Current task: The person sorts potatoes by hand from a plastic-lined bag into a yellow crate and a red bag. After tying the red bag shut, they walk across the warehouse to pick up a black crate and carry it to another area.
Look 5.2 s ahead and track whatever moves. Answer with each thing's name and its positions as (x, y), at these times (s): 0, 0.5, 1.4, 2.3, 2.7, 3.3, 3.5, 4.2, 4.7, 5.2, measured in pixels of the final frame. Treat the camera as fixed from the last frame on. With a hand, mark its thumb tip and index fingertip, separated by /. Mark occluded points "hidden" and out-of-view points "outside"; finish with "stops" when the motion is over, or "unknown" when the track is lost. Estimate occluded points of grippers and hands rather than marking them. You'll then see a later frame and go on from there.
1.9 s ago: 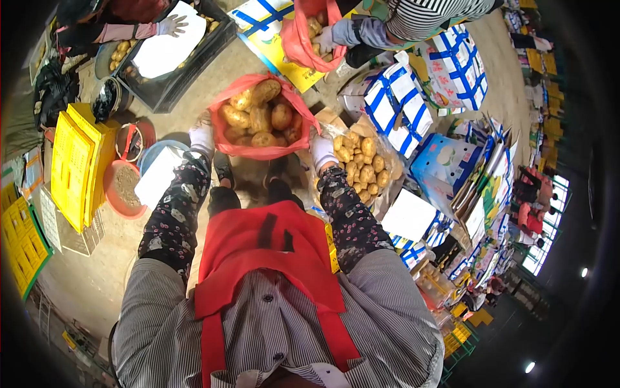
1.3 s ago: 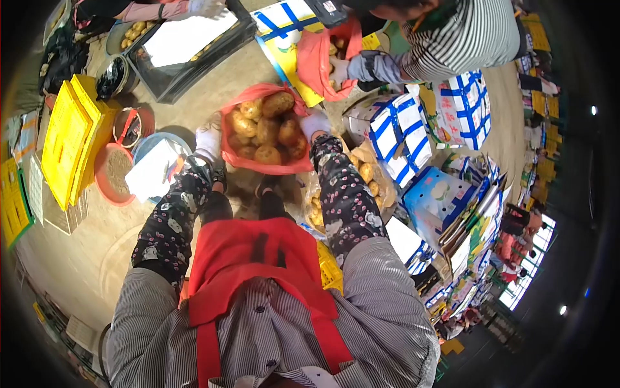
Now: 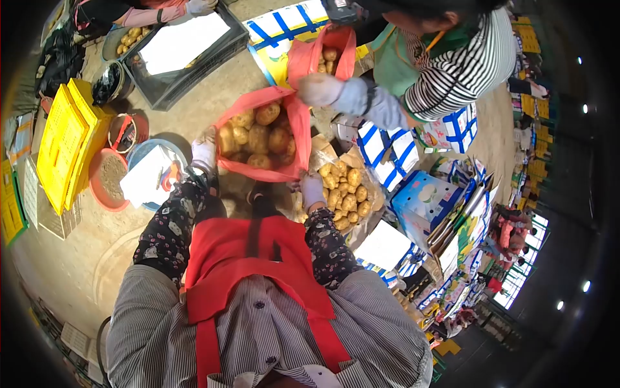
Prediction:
red woven sack full of potatoes: (262, 135) (263, 139) (263, 136) (267, 149) (244, 119) (250, 127) (256, 136) (267, 137) (260, 133) (242, 138)
crumpled white paper sheet: hidden hidden hidden (341, 259) (347, 253) (379, 261) (369, 279) (399, 250) (436, 256) (274, 138)
left hand: (213, 128)/(216, 131) (214, 135)/(211, 142) (210, 142)/(211, 125) (225, 128)/(225, 131) (206, 117)/(198, 106) (210, 118)/(204, 116) (214, 125)/(206, 122) (220, 127)/(229, 130) (217, 128)/(222, 135) (213, 126)/(214, 134)
right hand: (300, 170)/(298, 173) (299, 175)/(301, 175) (295, 173)/(295, 172) (292, 260)/(290, 261) (338, 253)/(337, 254) (358, 278)/(367, 276) (356, 296)/(358, 293) (387, 283)/(390, 276) (411, 282)/(426, 284) (254, 186)/(263, 163)

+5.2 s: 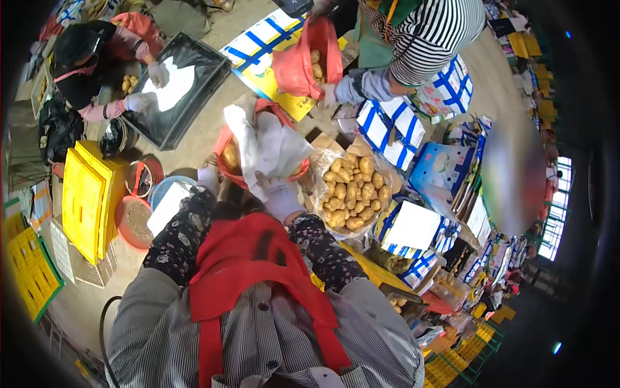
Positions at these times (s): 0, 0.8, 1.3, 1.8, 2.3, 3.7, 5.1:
red woven sack full of potatoes: (242, 155) (241, 133) (253, 119) (256, 123) (260, 124) (272, 137) (262, 146)
crumpled white paper sheet: (265, 147) (255, 126) (258, 117) (254, 121) (255, 127) (275, 138) (270, 157)
left hand: (213, 152)/(216, 159) (219, 134)/(217, 131) (241, 123)/(240, 102) (280, 158)/(291, 143) (280, 160)/(291, 145) (278, 156)/(285, 144) (251, 185)/(251, 181)
right hand: (261, 196)/(265, 172) (236, 150)/(231, 146) (295, 131)/(311, 122) (306, 139)/(305, 140) (288, 123)/(290, 123) (265, 177)/(265, 182) (250, 190)/(245, 195)

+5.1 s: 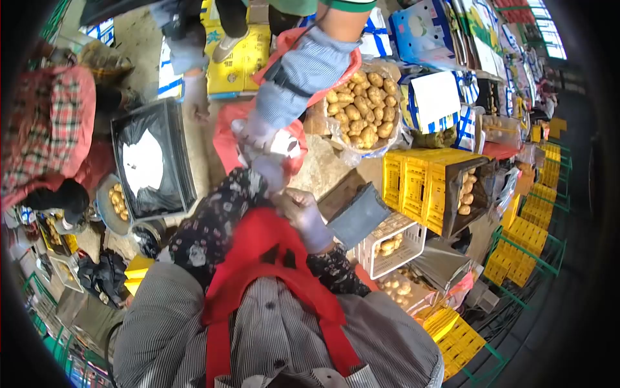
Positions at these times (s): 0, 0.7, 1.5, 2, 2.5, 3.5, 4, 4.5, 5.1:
red woven sack full of potatoes: (257, 145) (253, 136) (266, 130) (278, 133) (282, 136) (272, 126) (280, 137) stops
crumpled white paper sheet: (271, 145) (262, 142) (261, 142) (273, 146) (293, 157) (285, 154) stops
left hand: (277, 181)/(274, 176) (254, 150)/(251, 147) (220, 118)/(217, 120) (242, 135)/(241, 130) (276, 145)/(278, 146) (281, 145)/(291, 127) (264, 164)/(283, 152) (259, 164)/(259, 166) (255, 154)/(255, 149)
right hand: (280, 196)/(279, 204) (264, 182)/(258, 184) (283, 147)/(273, 147) (309, 161)/(302, 165) (331, 173)/(346, 166) (282, 189)/(282, 187) (279, 157)/(274, 148) (253, 178)/(259, 177) (282, 147)/(279, 151)

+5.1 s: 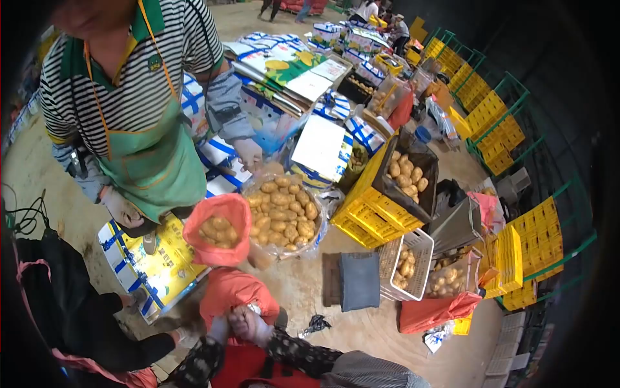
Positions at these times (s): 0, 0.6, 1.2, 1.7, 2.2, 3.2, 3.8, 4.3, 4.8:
red woven sack full of potatoes: (238, 301) (230, 303) (214, 306) (216, 306) (223, 310) (226, 305) (227, 304) (231, 305) (234, 327)
crumpled white paper sheet: (250, 310) (236, 318) hidden hidden (229, 321) (236, 316) (236, 315) hidden hidden
left hand: (235, 319)/(233, 316) (200, 301)/(193, 295) (226, 320)/(232, 320) (216, 315)/(214, 311) (237, 337)/(243, 340) (223, 320)/(220, 316) (235, 346)/(227, 341) (241, 351)/(230, 341) (229, 335)/(226, 336)
right hand: (235, 311)/(235, 315) (258, 328)/(261, 334) (219, 307)/(218, 309) (229, 325)/(228, 320) (240, 325)/(236, 322) (246, 327)/(243, 321) (251, 331)/(245, 305) (254, 329)/(253, 307) (368, 375)/(366, 376)

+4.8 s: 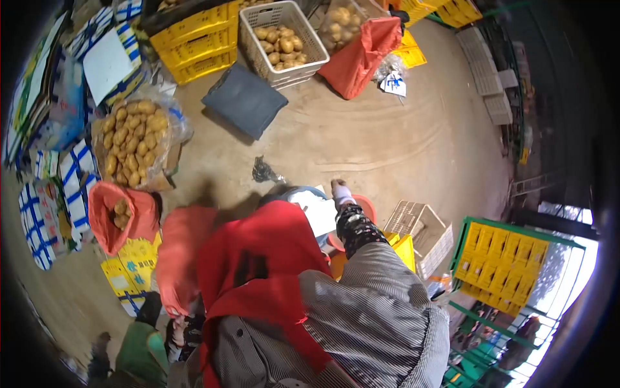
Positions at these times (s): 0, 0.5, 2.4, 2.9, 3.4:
left hand: (185, 270)/(187, 271) (247, 151)/(247, 156) (471, 113)/(466, 114) (442, 156)/(438, 155) (383, 225)/(382, 223)
right hand: (328, 181)/(330, 182) (370, 169)/(366, 171) (445, 54)/(447, 57) (410, 68)/(407, 63) (243, 135)/(248, 134)

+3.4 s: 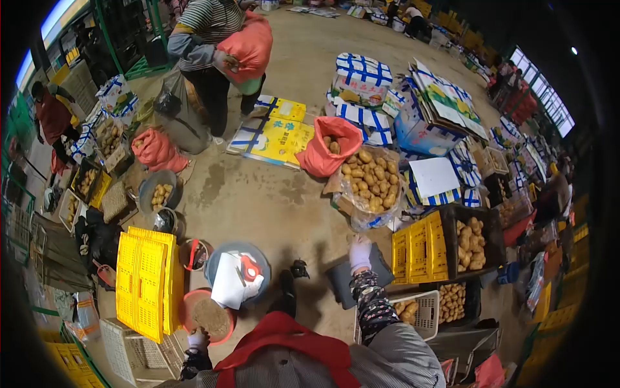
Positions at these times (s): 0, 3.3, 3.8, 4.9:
left hand: (201, 324)/(203, 324) outside unknown

